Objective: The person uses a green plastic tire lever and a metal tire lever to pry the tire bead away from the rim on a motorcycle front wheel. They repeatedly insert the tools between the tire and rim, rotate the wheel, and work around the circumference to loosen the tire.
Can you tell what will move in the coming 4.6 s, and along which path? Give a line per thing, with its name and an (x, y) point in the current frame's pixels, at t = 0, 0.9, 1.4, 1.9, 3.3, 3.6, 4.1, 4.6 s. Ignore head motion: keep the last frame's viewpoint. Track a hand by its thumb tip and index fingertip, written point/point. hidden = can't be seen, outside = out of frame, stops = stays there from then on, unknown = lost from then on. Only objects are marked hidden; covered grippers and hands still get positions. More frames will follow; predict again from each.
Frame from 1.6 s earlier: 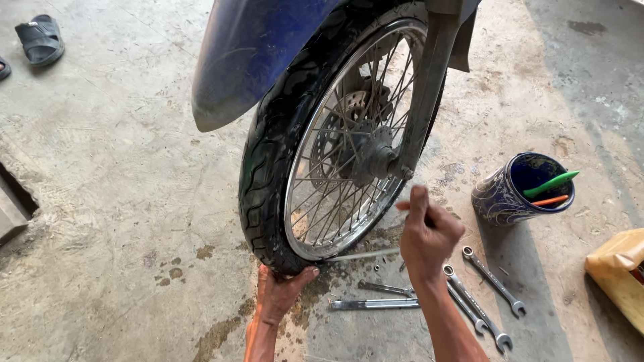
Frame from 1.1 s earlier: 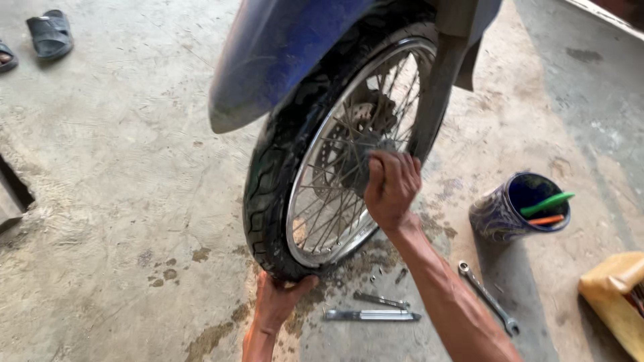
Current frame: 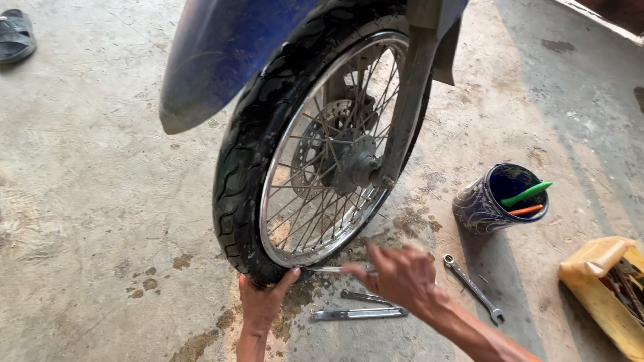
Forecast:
metal tire lever: (337, 269) (349, 273) (323, 239) (340, 222) hidden (330, 206) (340, 206) (348, 206)
left hand: (297, 271)/(290, 263) (310, 282)/(300, 267) (308, 275)/(290, 259) (287, 253)/(263, 253) (334, 212)/(306, 165) (336, 213)/(301, 201) (352, 202)/(317, 200) (349, 210)/(315, 216)
right hand: (347, 270)/(368, 255) (358, 281)/(383, 281) (316, 209)/(340, 211) (354, 169)/(349, 154) (319, 143)/(324, 131) (312, 161)/(318, 133) (320, 171)/(324, 139) (383, 319)/(379, 308)

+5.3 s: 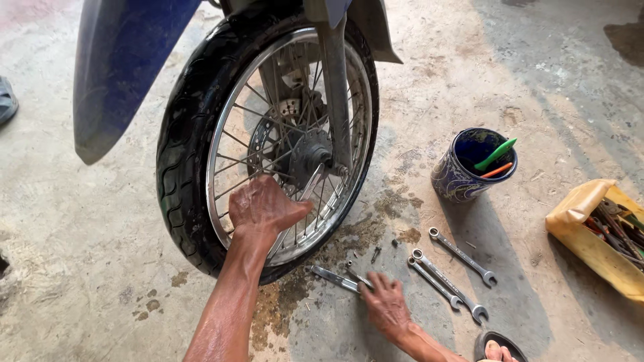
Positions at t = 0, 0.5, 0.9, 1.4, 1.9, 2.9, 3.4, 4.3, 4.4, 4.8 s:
metal tire lever: (306, 195) (303, 185) (302, 188) (301, 193) (307, 198) (304, 259) (325, 270) (324, 272) (319, 272) (316, 277)
metal tire lever: (344, 283) (342, 301) (293, 306) (288, 304) (285, 303) (393, 241) (362, 279) hidden hidden hidden
small combination wrench: (359, 279) (374, 283) stops
left hand: (309, 199)/(275, 208) (294, 195)/(271, 200) (295, 197)/(270, 202) (292, 200)/(270, 203) (312, 206)/(268, 198) (320, 267)/(289, 236) (325, 275)/(306, 278) (333, 277)/(308, 286) (327, 276)/(304, 283) (328, 281)/(305, 286)
right hand: (366, 298)/(360, 280) (355, 311)/(355, 299) (300, 321)/(298, 308) (291, 314)/(291, 300) (287, 312)/(291, 299) (348, 255)/(333, 255) (349, 282)/(331, 274) (280, 310)/(278, 296) (275, 310)/(270, 299) (284, 311)/(279, 313)

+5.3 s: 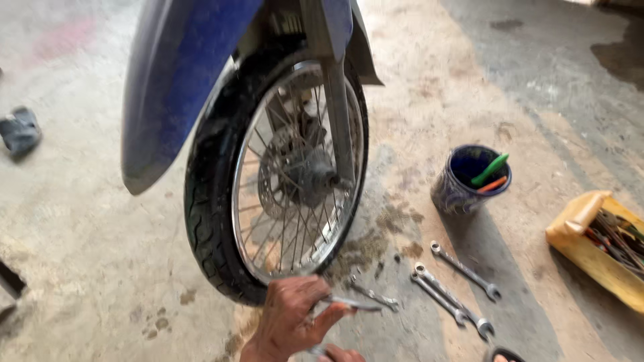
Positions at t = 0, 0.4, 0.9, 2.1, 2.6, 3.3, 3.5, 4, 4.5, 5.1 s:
metal tire lever: (344, 301) (329, 305) (277, 291) (276, 305) (283, 296) (316, 328) (293, 315) (279, 314) (306, 309) (290, 276)
metal tire lever: (319, 351) (342, 334) stops
left hand: (344, 307)/(324, 310) (331, 310)/(310, 301) (261, 275)/(210, 257) (259, 279)/(231, 256) (258, 282)/(235, 257) (250, 269)/(222, 248) (256, 277)/(240, 259) (253, 276)/(243, 265) (263, 282)/(259, 274) (268, 291)/(259, 280)
right hand: (308, 344)/(313, 335) (337, 322)/(340, 278) (344, 271)/(323, 261) (322, 307)/(307, 300) (290, 311)/(287, 298) (325, 330)/(323, 316) (307, 333)/(306, 321) (280, 328)/(278, 323) (327, 320)/(333, 299) (330, 214)/(338, 234)

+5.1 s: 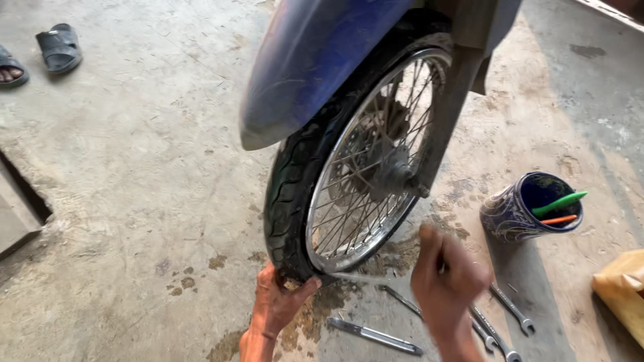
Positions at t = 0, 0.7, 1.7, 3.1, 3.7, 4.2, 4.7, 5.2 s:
metal tire lever: (367, 280) (373, 239) (359, 236) (373, 209) (375, 206) (375, 205) (378, 209) (381, 210)
metal tire lever: (374, 336) (374, 336) (374, 336) (368, 316) (326, 308) (328, 300) (341, 299) (340, 297)
left hand: (317, 282)/(307, 267) (326, 278)/(309, 263) (360, 270)/(329, 252) (364, 215)/(343, 210) (356, 214)/(343, 210) (359, 217)/(345, 214) stops
right hand: (429, 223)/(429, 246) (408, 178)/(396, 176) (357, 157)/(381, 111) (375, 339)/(377, 320) (329, 322)/(335, 306) (332, 304)/(337, 292) (339, 309)/(339, 295) (339, 297)/(344, 288)

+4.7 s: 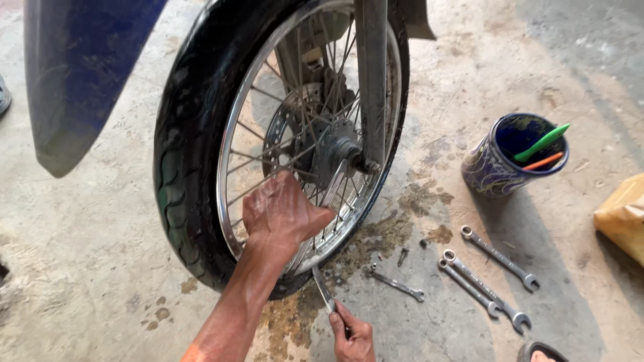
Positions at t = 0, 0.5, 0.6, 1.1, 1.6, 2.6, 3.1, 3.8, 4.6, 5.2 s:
metal tire lever: (330, 196) (333, 197) (332, 199) (333, 201) (332, 198) (344, 217) (341, 220) (341, 214) (344, 233) (342, 224)
metal tire lever: (326, 297) (322, 294) (317, 293) (346, 287) (319, 290) (320, 289) (334, 280) (325, 286) (313, 291) (318, 289)
left hand: (313, 212)/(298, 213) (314, 212)/(296, 210) (314, 212)/(297, 213) (317, 216)/(295, 214) (310, 215)/(297, 218) (330, 223)/(288, 205) (346, 224)/(295, 213) (323, 217)/(299, 212) (340, 250)/(277, 171) (343, 243)/(278, 165)
right hand: (322, 309)/(321, 293) (319, 297)/(324, 285) (319, 292)/(326, 280) (351, 297)/(351, 285) (315, 292)/(319, 277) (321, 290)/(325, 276) (335, 287)/(337, 275) (325, 284)/(329, 272) (313, 289)/(317, 277) (321, 292)/(321, 281)

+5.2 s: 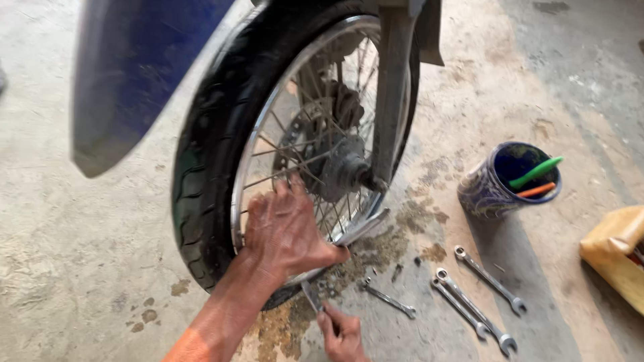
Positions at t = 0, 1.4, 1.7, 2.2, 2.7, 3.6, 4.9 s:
metal tire lever: (314, 301) (320, 296) (327, 297) (319, 295) (328, 287) (323, 293) (304, 304)
left hand: (348, 257)/(287, 174) (352, 253)/(289, 193) (357, 252)/(294, 197) (355, 249)/(294, 190) (354, 249)/(296, 203) (351, 250)/(296, 206) (350, 242)/(302, 217)
right hand: (315, 304)/(315, 292) (323, 301)/(322, 300) (331, 308)/(328, 317) (317, 298)/(310, 302) (324, 289)/(320, 289) (334, 303)/(347, 323) (304, 301)/(306, 327)

